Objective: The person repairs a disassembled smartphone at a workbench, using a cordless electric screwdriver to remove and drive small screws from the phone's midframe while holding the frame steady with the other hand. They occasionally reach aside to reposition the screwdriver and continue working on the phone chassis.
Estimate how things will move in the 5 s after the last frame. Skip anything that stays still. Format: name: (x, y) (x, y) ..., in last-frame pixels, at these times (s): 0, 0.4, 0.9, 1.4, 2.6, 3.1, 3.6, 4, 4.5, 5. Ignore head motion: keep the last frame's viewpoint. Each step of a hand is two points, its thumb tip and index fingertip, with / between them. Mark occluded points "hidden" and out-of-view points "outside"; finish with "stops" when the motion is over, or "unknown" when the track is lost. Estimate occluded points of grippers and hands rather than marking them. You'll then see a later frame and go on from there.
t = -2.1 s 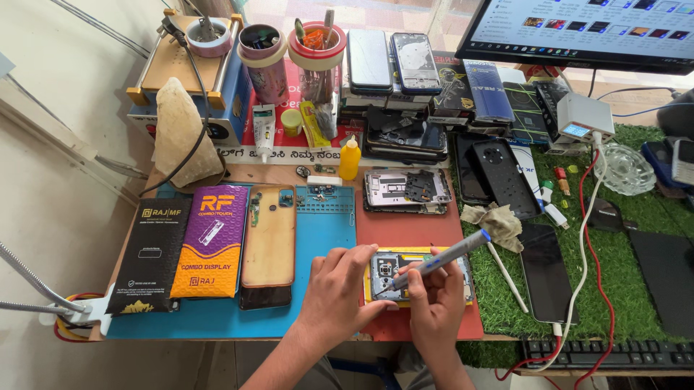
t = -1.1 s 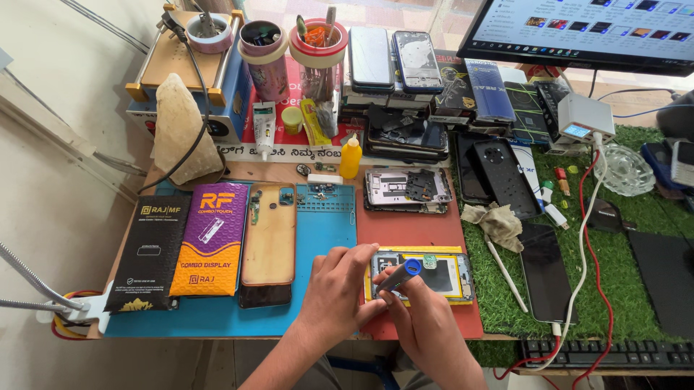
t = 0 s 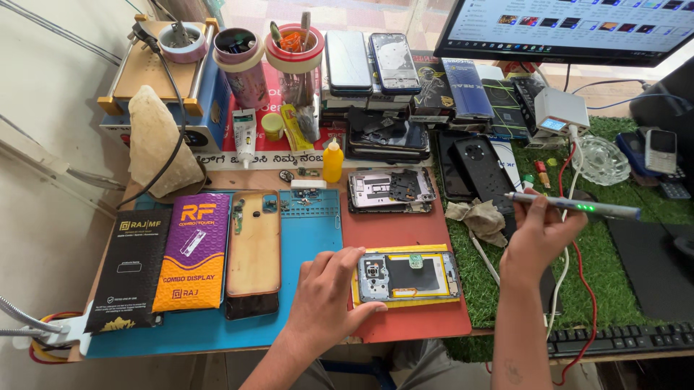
silver electric screwdriver with blue cap: (573, 205) (564, 195) (571, 197) (442, 243) (436, 244) (439, 244) (444, 251) stops
left hand: (382, 310)/(359, 249) (382, 309)/(361, 249) (383, 309)/(362, 249) (384, 309)/(361, 248) (382, 308)/(361, 246) (384, 308)/(362, 246) (367, 283)/(363, 273) (364, 284)/(363, 274) (364, 282)/(362, 274) (380, 296)/(363, 262)
right hand: (541, 200)/(568, 196) (533, 192)/(560, 187) (538, 191)/(564, 187) (425, 256)/(432, 238) (417, 258)/(427, 239) (419, 259)/(429, 241) (423, 262)/(432, 243) stops

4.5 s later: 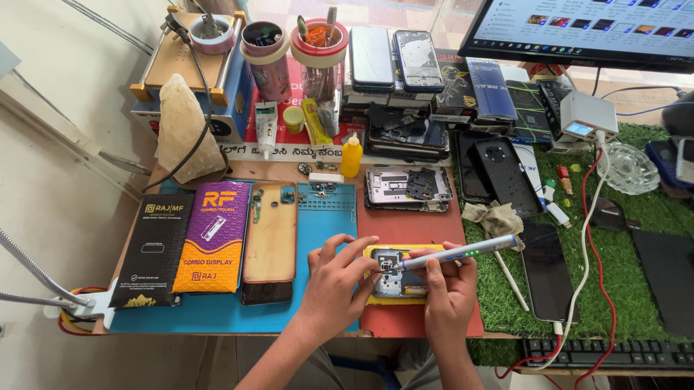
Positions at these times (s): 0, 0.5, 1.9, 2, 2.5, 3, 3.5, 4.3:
silver electric screwdriver with blue cap: (457, 252) (460, 256) (409, 251) (402, 245) (395, 236) (397, 235) (465, 222) (595, 193)
left hand: (375, 279)/(374, 271) (390, 293)/(375, 258) (393, 305)/(369, 235) (396, 306)/(369, 236) (397, 307)/(370, 237) (397, 307)/(374, 238) (394, 305)/(371, 237) (390, 304)/(368, 240)
right hand: (434, 264)/(445, 245) (434, 267)/(446, 246) (392, 267)/(401, 244) (388, 262)/(395, 241) (385, 261)/(387, 240) (385, 259)/(389, 241) (432, 236)/(437, 221) (560, 190)/(583, 189)

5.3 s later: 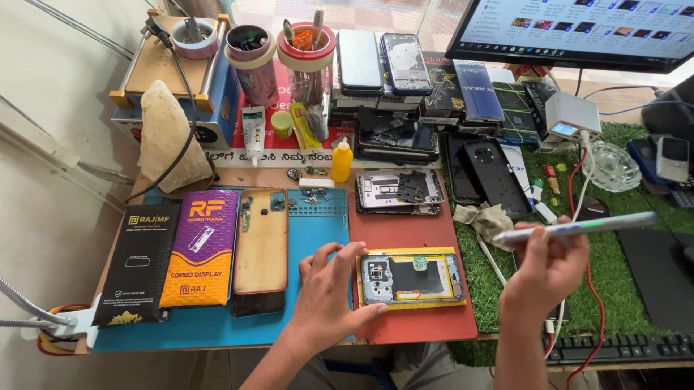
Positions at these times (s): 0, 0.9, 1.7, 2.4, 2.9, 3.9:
silver electric screwdriver with blue cap: (575, 227) (535, 253) (522, 262) (521, 263) (523, 262) (525, 268)
left hand: (383, 309)/(361, 244) (380, 310)/(359, 245) (377, 310)/(357, 246) (378, 310)/(357, 245) (378, 310)/(357, 245) (441, 347)/(444, 294)
right hand: (540, 231)/(564, 222) (510, 260)/(528, 249) (498, 269)/(516, 258) (497, 269)/(515, 258) (500, 269)/(518, 259) (499, 274)/(519, 263)

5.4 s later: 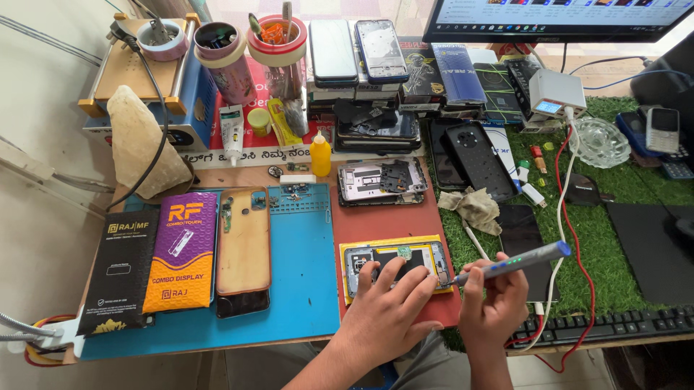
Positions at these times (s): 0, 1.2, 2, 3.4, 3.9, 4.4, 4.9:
silver electric screwdriver with blue cap: (512, 263) (491, 266) (616, 215) (587, 187) (552, 239) (542, 272) (541, 283)
left hand: (437, 328)/(432, 277) (420, 307)/(430, 274) (423, 311)/(430, 275) (428, 315)/(431, 277) (437, 303)/(429, 269) (411, 278)/(412, 258) (423, 291)/(424, 269)
right hand: (475, 270)/(500, 255) (464, 282)/(475, 262) (578, 208)/(599, 206) (552, 186)/(573, 181) (541, 240)/(538, 234) (526, 272)/(529, 262) (516, 283)/(529, 273)

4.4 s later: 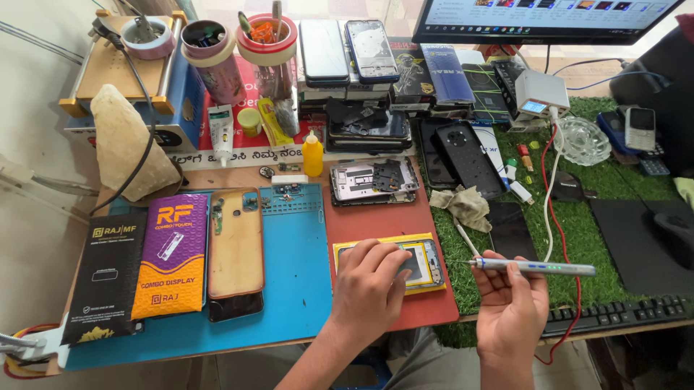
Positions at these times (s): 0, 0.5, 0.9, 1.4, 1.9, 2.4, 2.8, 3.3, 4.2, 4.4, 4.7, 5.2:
silver electric screwdriver with blue cap: (530, 266) (529, 278) (530, 282) (511, 286) (455, 311) (463, 305) (486, 301) (511, 309) (542, 304) (539, 303) (539, 303) (534, 301)
left hand: (405, 276)/(406, 256) (417, 289)/(417, 267) (421, 285)/(424, 277) (441, 283)/(441, 283) (433, 285)/(431, 283) (435, 291)/(432, 289) (437, 292)/(433, 291) (422, 288)/(432, 293) (419, 290)/(421, 294) (418, 290)/(420, 293) (418, 291)/(419, 293) (416, 289)/(415, 289)
right hand: (515, 267)/(518, 258) (506, 278)/(518, 268) (511, 282)/(519, 270) (475, 299)/(470, 283) (444, 298)/(452, 282) (447, 298)/(451, 290) (452, 301)/(450, 292) (459, 317)/(465, 306) (527, 301)/(503, 277) (525, 302)/(500, 279) (523, 300)/(497, 279) (514, 295)/(489, 280)

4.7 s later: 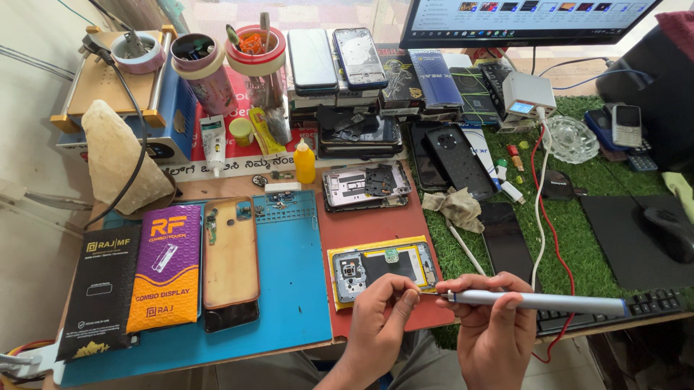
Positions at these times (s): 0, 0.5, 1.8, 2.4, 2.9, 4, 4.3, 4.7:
silver electric screwdriver with blue cap: (534, 301) (528, 299) (534, 295) (538, 295) (528, 278) (486, 268) (481, 266) (478, 265)
left hand: (414, 293)/(415, 295) (412, 292)/(411, 291) (418, 294)/(417, 287) (421, 295)/(421, 285) (415, 295)/(398, 262) (412, 295)/(393, 259) unknown
right hand: (518, 298)/(492, 279) (508, 294)/(484, 280) (494, 297)/(489, 273) (495, 296)/(491, 273) (486, 279)/(492, 260) (456, 278)/(457, 267) (451, 277)/(451, 266) (450, 277)/(449, 267)

